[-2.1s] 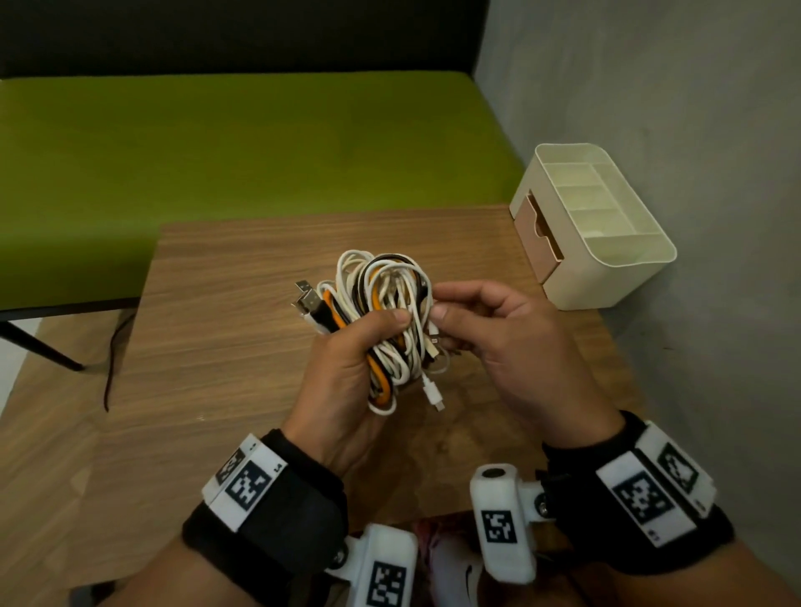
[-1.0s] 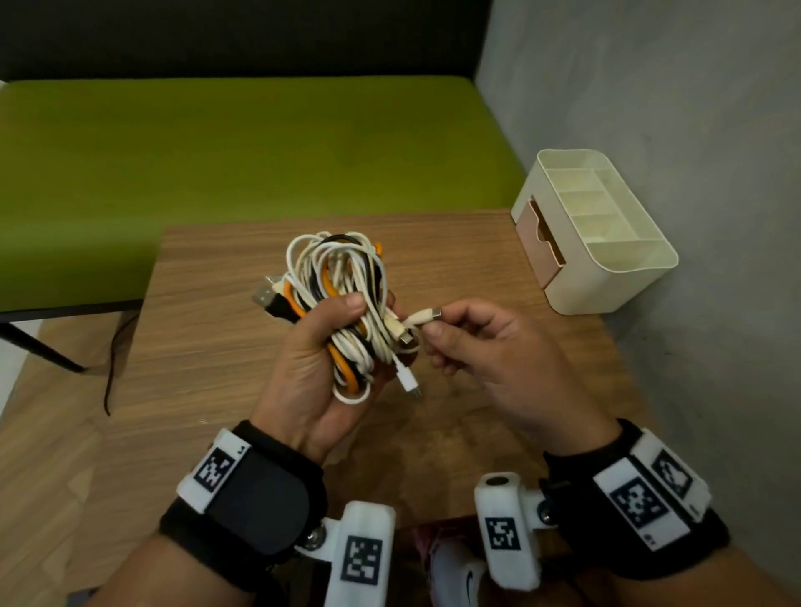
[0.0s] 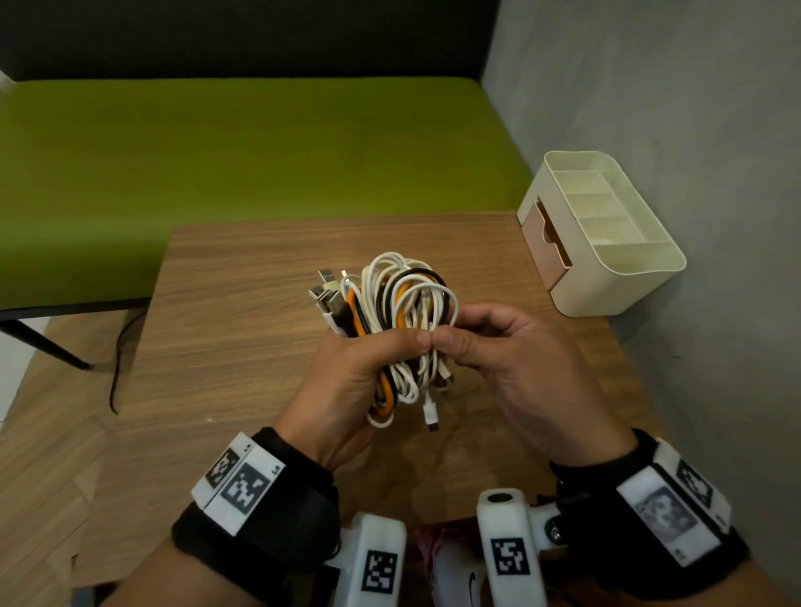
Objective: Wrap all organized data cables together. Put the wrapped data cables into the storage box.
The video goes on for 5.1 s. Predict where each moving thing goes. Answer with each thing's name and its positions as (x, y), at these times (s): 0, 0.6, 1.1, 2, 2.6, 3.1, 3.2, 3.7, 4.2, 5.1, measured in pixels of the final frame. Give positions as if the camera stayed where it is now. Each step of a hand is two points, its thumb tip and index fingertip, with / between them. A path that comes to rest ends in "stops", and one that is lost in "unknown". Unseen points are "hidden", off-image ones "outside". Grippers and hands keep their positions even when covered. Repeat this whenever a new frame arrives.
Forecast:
bundle of white, black and orange data cables: (398, 328) (415, 346) (391, 317) (454, 320) (441, 309) (413, 309) (412, 307) (478, 292) (481, 357) (466, 356)
cream storage box with compartments: (601, 234) (601, 234) (601, 234) (508, 250) (474, 268) stops
small pink drawer: (546, 245) (546, 245) (546, 245) (494, 304) (476, 326) (472, 325) (472, 329) (483, 367) (467, 363) (448, 359)
left hand: (432, 333)/(434, 302) (467, 360)/(462, 325) (428, 320)/(431, 300) (494, 332)/(491, 294) (479, 328)/(482, 279) (454, 322)/(449, 273) (450, 318)/(443, 269) (525, 321)/(494, 271) (481, 373)/(473, 332) (467, 385)/(454, 321)
right hand: (439, 340)/(432, 318) (439, 362)/(485, 362) (459, 336)/(455, 328) (557, 303)/(563, 305) (530, 304)/(518, 295) (504, 334)/(495, 310) (507, 335)/(493, 321) (513, 393)/(516, 413) (521, 386)/(526, 370) (488, 381)/(471, 315)

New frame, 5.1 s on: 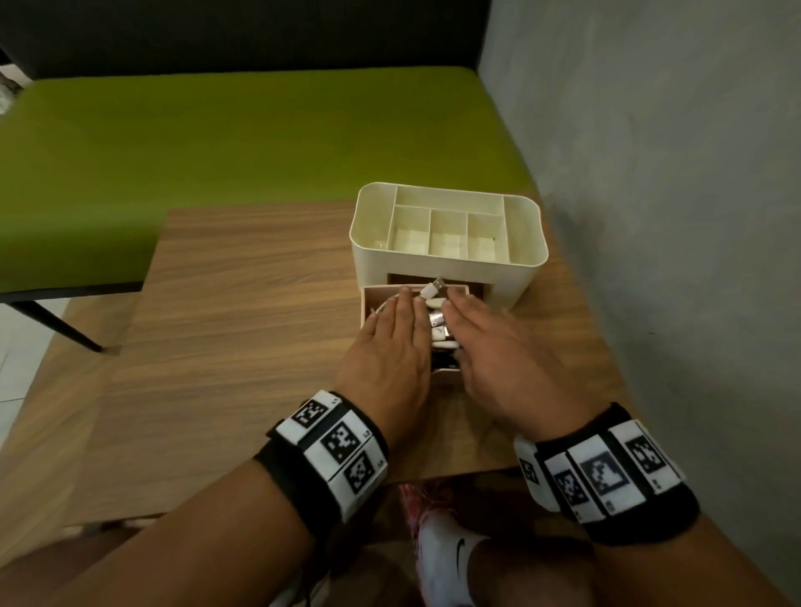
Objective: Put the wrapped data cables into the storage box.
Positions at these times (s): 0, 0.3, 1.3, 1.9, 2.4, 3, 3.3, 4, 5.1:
bundle of white, black and orange data cables: (432, 325) (424, 322) (418, 328) (423, 326) (447, 329) (456, 334) (452, 329) (436, 340) (438, 329)
cream storage box with compartments: (447, 243) (447, 243) (447, 243) (447, 243) (439, 261) (444, 271) (443, 271) (438, 279) (438, 279)
small pink drawer: (418, 329) (418, 329) (418, 329) (418, 330) (441, 335) (443, 342) (441, 347) (432, 354) (434, 345)
left hand: (431, 353)/(421, 292) (427, 356)/(428, 296) (420, 374)/(427, 314) (406, 377)/(415, 342) (435, 357)/(452, 310) (440, 351)/(447, 317) (437, 356)/(446, 319) (444, 327)/(430, 229) (423, 334)/(431, 238)
right hand: (453, 349)/(437, 287) (427, 372)/(418, 291) (440, 350)/(432, 314) (475, 283)/(468, 258) (491, 283)/(478, 280) (468, 308)/(472, 294) (447, 341)/(471, 297) (442, 341)/(465, 307) (451, 330)/(461, 265)

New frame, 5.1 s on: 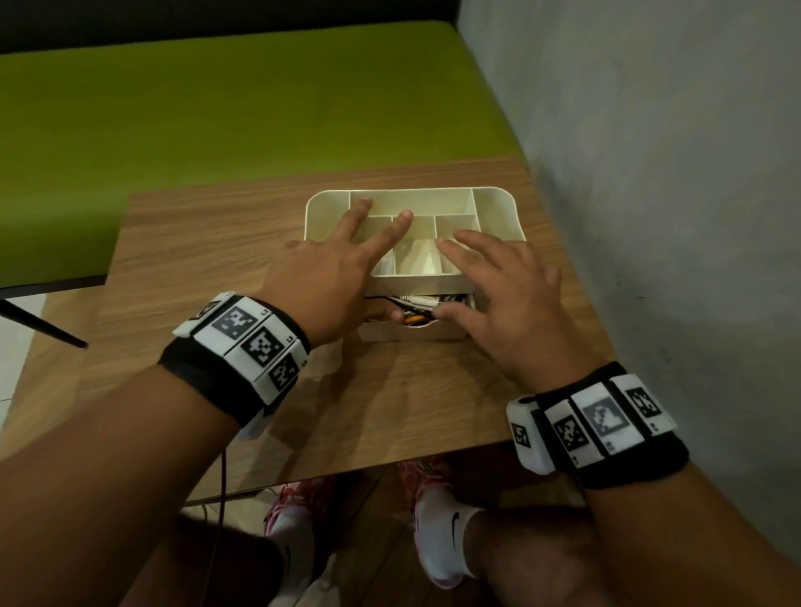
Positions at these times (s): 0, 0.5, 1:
right hand: (432, 308)/(439, 238) (433, 298)/(455, 275) (441, 309)/(442, 203)

